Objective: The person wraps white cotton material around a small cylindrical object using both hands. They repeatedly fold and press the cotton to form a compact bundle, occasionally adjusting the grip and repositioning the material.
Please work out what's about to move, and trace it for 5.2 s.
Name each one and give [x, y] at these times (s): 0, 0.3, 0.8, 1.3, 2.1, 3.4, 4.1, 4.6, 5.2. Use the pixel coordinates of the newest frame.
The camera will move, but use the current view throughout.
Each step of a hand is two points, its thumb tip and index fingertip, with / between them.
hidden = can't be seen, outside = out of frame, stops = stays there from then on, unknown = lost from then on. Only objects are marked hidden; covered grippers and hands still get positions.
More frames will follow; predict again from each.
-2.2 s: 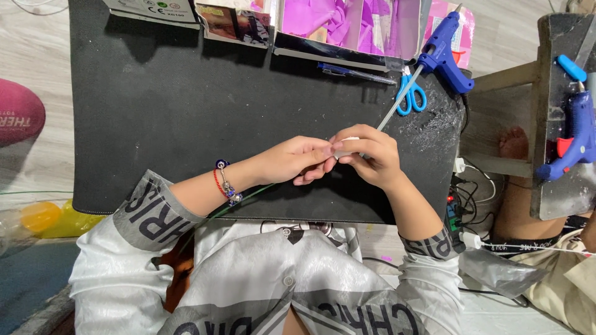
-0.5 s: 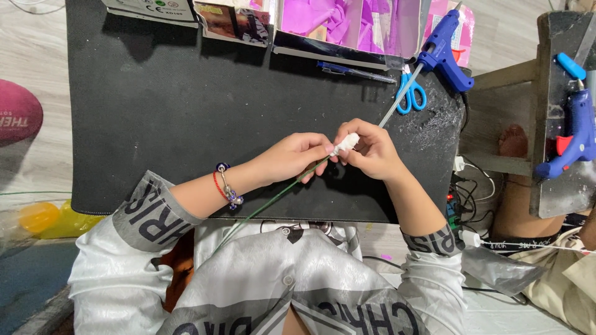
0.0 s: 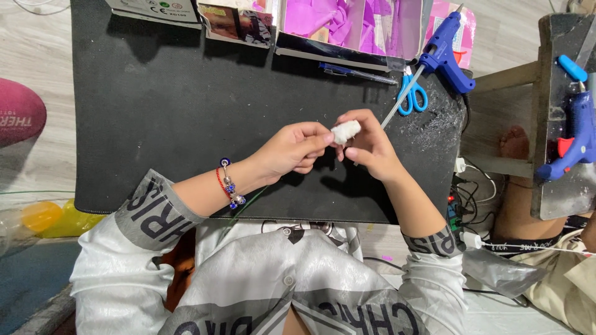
green wire stem with white cotton wrap: [345, 132] [337, 119] [344, 137] [347, 149] [344, 151] [327, 139] [331, 136] [336, 144] [338, 132]
left hand: [330, 138]/[333, 145] [324, 126]/[328, 132] [329, 140]/[334, 150] [332, 152]/[336, 161] [336, 164]/[332, 153] [316, 118]/[316, 116] [325, 130]/[326, 125] [325, 139]/[329, 131] [313, 112]/[314, 97]
right hand: [347, 149]/[341, 121] [367, 136]/[354, 111] [347, 145]/[345, 116] [342, 153]/[341, 140] [341, 154]/[340, 147] [330, 144]/[329, 127] [329, 150]/[325, 140] [332, 150]/[327, 140] [340, 133]/[338, 131]

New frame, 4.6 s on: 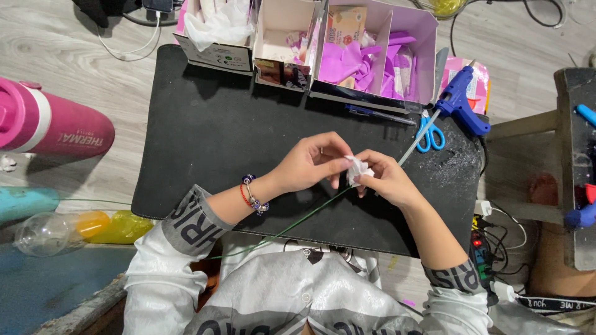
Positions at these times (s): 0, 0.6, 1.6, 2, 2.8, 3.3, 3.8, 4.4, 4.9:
green wire stem with white cotton wrap: [359, 171] [361, 161] [358, 146] [360, 146] [360, 148] [359, 152] [360, 150] [360, 148] [363, 143]
left hand: [349, 164]/[353, 158] [340, 142]/[342, 130] [332, 118]/[321, 123] [333, 116]/[325, 121] [330, 113]/[318, 118] [327, 114]/[315, 116] [329, 120]/[319, 121] [328, 118]/[322, 126] [322, 119]/[321, 126]
right hand: [355, 178]/[351, 169] [363, 164]/[361, 162] [359, 156]/[357, 154] [359, 157]/[358, 157] [360, 164]/[361, 160] [361, 169]/[361, 164] [361, 172]/[362, 165] [361, 167]/[358, 162] [363, 155]/[362, 155]

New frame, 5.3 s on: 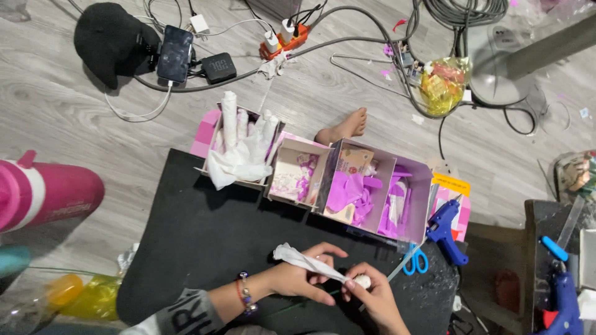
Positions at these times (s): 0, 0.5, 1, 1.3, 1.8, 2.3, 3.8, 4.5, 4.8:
green wire stem with white cotton wrap: [354, 281] [340, 274] [342, 272] [342, 274] [341, 266] [329, 251] [331, 252] [336, 250] [354, 254]
left hand: [331, 298]/[344, 258] [336, 271]/[327, 269] [334, 272]/[323, 267] [331, 274]/[325, 271] [331, 268]/[323, 262] [324, 250]/[321, 246] [326, 251]/[316, 250] [330, 249]/[323, 250] [356, 242]/[347, 246]
right hand: [345, 279]/[347, 281] [332, 271]/[333, 272] [331, 269]/[333, 268] [330, 271]/[331, 271] [331, 262]/[330, 261] [325, 252]/[321, 245] [322, 255]/[323, 252] [330, 248]/[326, 252] [348, 251]/[344, 246]

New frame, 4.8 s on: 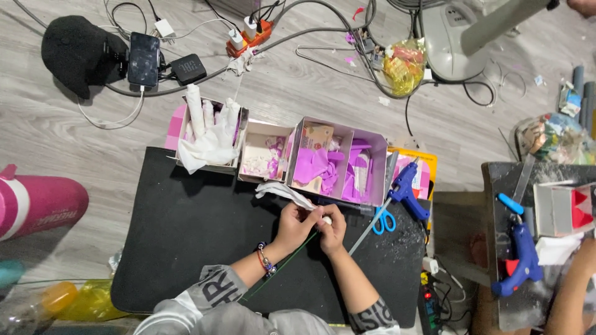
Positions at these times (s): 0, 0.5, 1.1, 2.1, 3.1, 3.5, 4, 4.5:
green wire stem with white cotton wrap: [323, 220] [316, 213] [318, 215] [323, 221] [325, 242] [319, 240] stops
left hand: [323, 208]/[316, 213] [315, 202]/[314, 210] [317, 205]/[311, 211] [315, 207]/[313, 220] [308, 225]/[301, 236] [297, 227]/[289, 237] [298, 221]/[289, 232] [292, 218]/[287, 226]
right hand: [319, 218]/[316, 215] [311, 216]/[314, 214] [314, 215]/[316, 215] [328, 224]/[319, 204] [327, 251]/[331, 219] [321, 249]/[321, 229] [326, 250]/[322, 238] [324, 244]/[320, 234]

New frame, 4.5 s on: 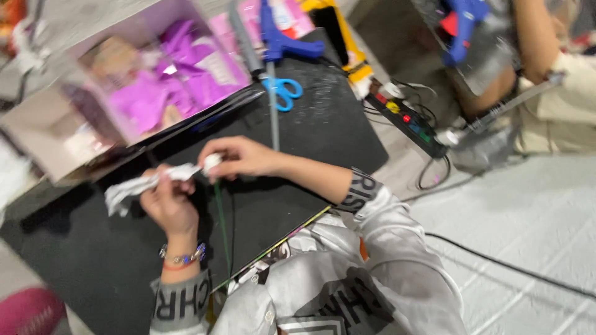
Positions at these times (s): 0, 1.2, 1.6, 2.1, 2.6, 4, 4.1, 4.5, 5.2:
left hand: [164, 173]/[172, 184] [181, 162]/[194, 168] [192, 164]/[201, 165] [195, 161]/[200, 162] [193, 162]/[198, 170] [186, 165]/[192, 183] [190, 164]/[196, 183] [205, 168]/[208, 188] [193, 169]/[199, 181]
right hand: [209, 172]/[199, 166] [209, 152]/[208, 153] [208, 153]/[208, 169] [207, 167]/[207, 173] [205, 169]/[204, 178] [216, 162]/[206, 149] [214, 171]/[209, 151] [218, 166]/[208, 157] [215, 168]/[208, 159]

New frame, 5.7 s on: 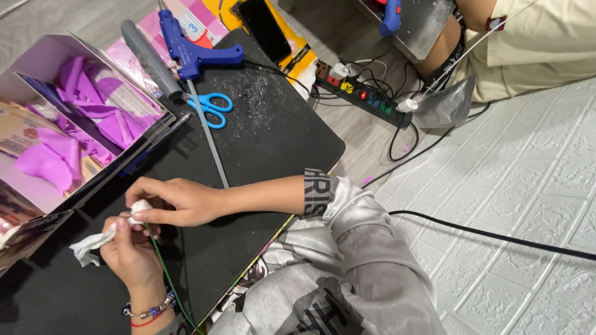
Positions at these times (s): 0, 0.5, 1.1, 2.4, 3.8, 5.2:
left hand: [121, 219]/[134, 232] [128, 222]/[140, 232] [125, 220]/[142, 230] [143, 215]/[132, 210] [142, 214]/[157, 214] [134, 215]/[134, 218]

